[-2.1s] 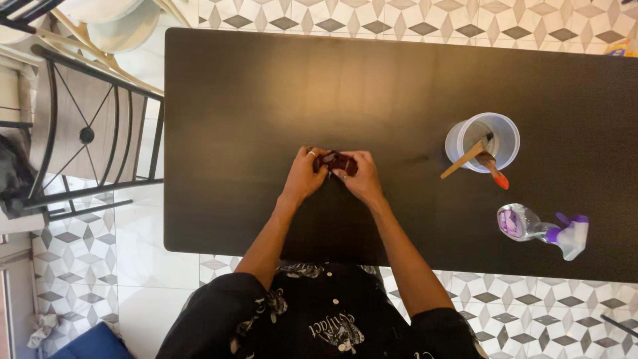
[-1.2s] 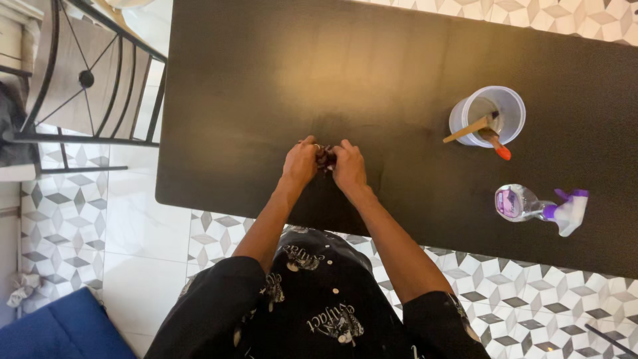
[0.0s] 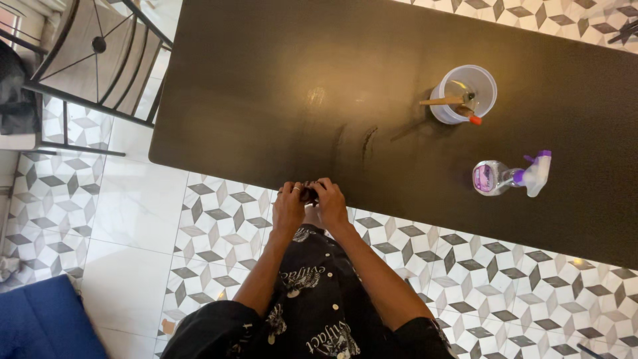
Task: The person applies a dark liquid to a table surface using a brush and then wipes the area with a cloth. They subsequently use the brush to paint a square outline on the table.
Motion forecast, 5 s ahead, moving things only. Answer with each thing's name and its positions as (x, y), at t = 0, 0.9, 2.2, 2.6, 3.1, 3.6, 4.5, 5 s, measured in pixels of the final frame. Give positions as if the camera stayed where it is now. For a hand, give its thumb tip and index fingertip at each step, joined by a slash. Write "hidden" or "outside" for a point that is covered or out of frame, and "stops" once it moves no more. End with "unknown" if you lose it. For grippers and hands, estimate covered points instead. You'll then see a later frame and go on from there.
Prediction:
maroon checked cloth: (309, 193) (311, 157) (340, 139) (332, 144) (366, 159) (337, 159) (368, 178) (337, 180)
left hand: (300, 200)/(301, 187) (316, 163)/(308, 159) (338, 135)/(340, 134) (336, 158)/(331, 147) (360, 155)/(365, 151) (334, 158)/(336, 154) (363, 183)/(366, 177) (337, 175)/(340, 174)
right hand: (321, 201)/(312, 186) (312, 154)/(309, 148) (348, 138)/(350, 137) (335, 141)/(331, 139) (365, 169)/(374, 158) (331, 171)/(340, 164) (371, 182)/(372, 176) (339, 186)/(346, 178)

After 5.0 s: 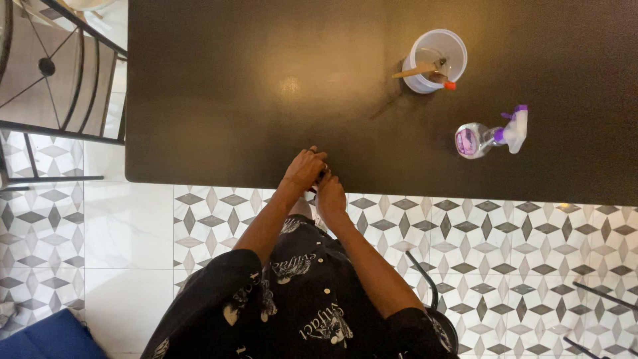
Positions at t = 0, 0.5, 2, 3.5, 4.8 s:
maroon checked cloth: (319, 177) hidden (354, 112) (300, 138) (331, 160)
left hand: (318, 172)/(320, 171) (302, 180)/(297, 176) (353, 104)/(356, 106) (293, 140)/(295, 126) (326, 158)/(330, 155)
right hand: (321, 183)/(327, 174) (291, 163)/(292, 163) (347, 116)/(360, 110) (305, 129)/(303, 124) (329, 159)/(340, 160)

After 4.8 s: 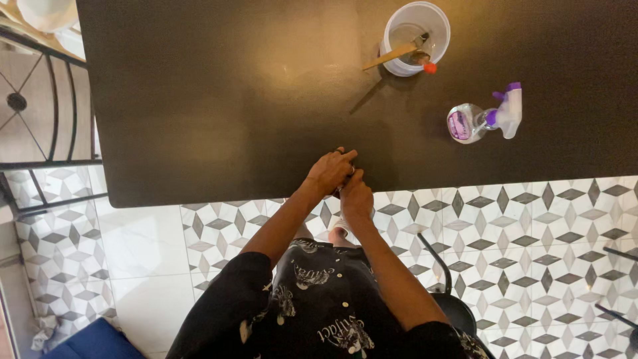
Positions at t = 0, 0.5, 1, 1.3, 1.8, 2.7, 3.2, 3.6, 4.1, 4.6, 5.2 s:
maroon checked cloth: (345, 181) (315, 191) (315, 132) (318, 92) (332, 94) (410, 125) (415, 142) (417, 157) (427, 126) (431, 99) (433, 88)
clear plastic tub: (415, 39) (415, 39) (415, 39) (415, 39) (415, 39) (415, 39) (415, 39) (415, 39) outside outside (397, 16)
spray bottle with purple and white trigger: (484, 119) (484, 119) (484, 119) (484, 119) (484, 119) (484, 119) (484, 119) (484, 119) outside outside outside
long wooden paintbrush with black bristles: (395, 54) (395, 54) (395, 54) (395, 54) (395, 54) (395, 54) (395, 54) (395, 54) outside outside outside
left hand: (340, 180)/(344, 176) (307, 201)/(307, 177) (309, 145)/(302, 124) (309, 98)/(307, 79) (321, 102)/(319, 83) (417, 116)/(409, 108) (389, 93)/(390, 101) (386, 44)/(372, 48) (359, 43)/(357, 47) (366, 64)/(359, 69) (378, 63)/(369, 68)
right hand: (342, 180)/(354, 179) (316, 180)/(314, 175) (311, 115)/(315, 119) (321, 74)/(320, 76) (337, 102)/(339, 68) (416, 106)/(418, 105) (421, 101)/(422, 112) (421, 116)/(427, 117) (425, 74)/(448, 62) (425, 50)/(441, 39) (432, 41)/(452, 31)

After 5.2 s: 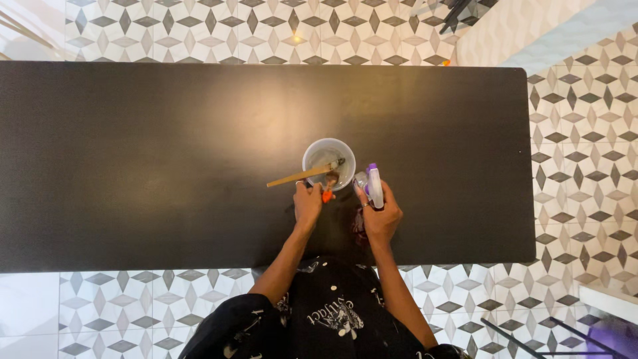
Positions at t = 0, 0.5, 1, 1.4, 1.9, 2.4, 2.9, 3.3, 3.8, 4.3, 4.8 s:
long wooden paintbrush with black bristles: (304, 175) (294, 185) (297, 204) (304, 215) (280, 224) (224, 233) (152, 215) (174, 193) (169, 189) (114, 196) (77, 203)
left hand: (318, 183)/(312, 182) (310, 184)/(294, 183) (305, 196)/(304, 186) (317, 205)/(316, 191) (306, 207)/(305, 195) (274, 211)/(278, 200) (219, 202)/(225, 191) (235, 193)/(239, 182) (226, 197)/(231, 187) (169, 201)/(173, 192) (137, 202)/(140, 192)
right hand: (359, 189)/(377, 181) (351, 199)/(375, 183) (357, 207)/(386, 190) (360, 212)/(401, 191) (359, 217)/(373, 211) (310, 232)/(316, 210) (305, 226)/(320, 206) (308, 218)/(317, 205) stops

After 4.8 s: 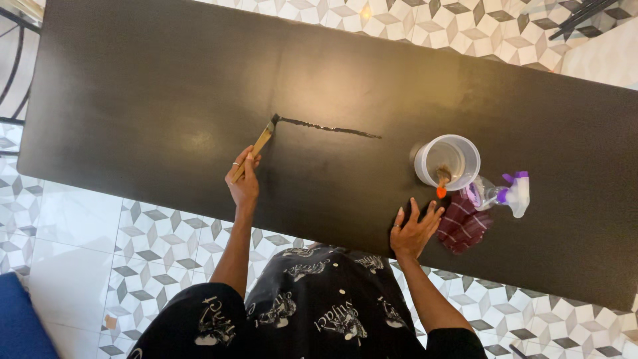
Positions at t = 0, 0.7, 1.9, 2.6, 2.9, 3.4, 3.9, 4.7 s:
long wooden paintbrush with black bristles: (255, 149) (332, 167) (380, 173) (351, 244) (340, 274) (344, 270) (333, 185) (329, 150)
left hand: (249, 156)/(252, 148) (332, 180)/(333, 166) (379, 192)/(379, 178) (350, 265)/(350, 247) (339, 298)/(339, 279) (342, 286)/(342, 270) (333, 200)/(329, 186) (327, 176)/(324, 159)
right hand: (401, 210)/(414, 199) (402, 211)/(416, 198) (403, 203)/(417, 191) (393, 201)/(406, 189) (392, 202)/(404, 189) (401, 209)/(402, 195) (434, 205)/(436, 193) (449, 203)/(452, 191)

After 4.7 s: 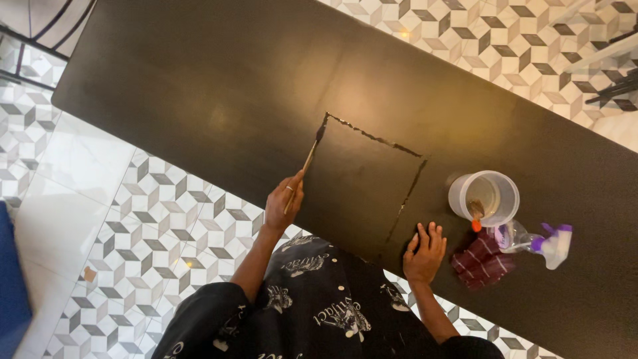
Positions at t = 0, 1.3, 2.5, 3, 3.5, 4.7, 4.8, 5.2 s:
long wooden paintbrush with black bristles: (307, 163) (246, 267) (448, 187) (456, 172) (392, 173) (392, 154) stops
left hand: (300, 188)/(301, 171) (244, 280)/(243, 268) (444, 198)/(450, 183) (456, 179)/(456, 167) (384, 182)/(386, 172) (387, 162)/(386, 150) stops
right hand: (416, 235)/(420, 225) (413, 232)/(420, 221) (394, 215)/(412, 193) (388, 210)/(407, 187) (385, 205)/(405, 183) stops

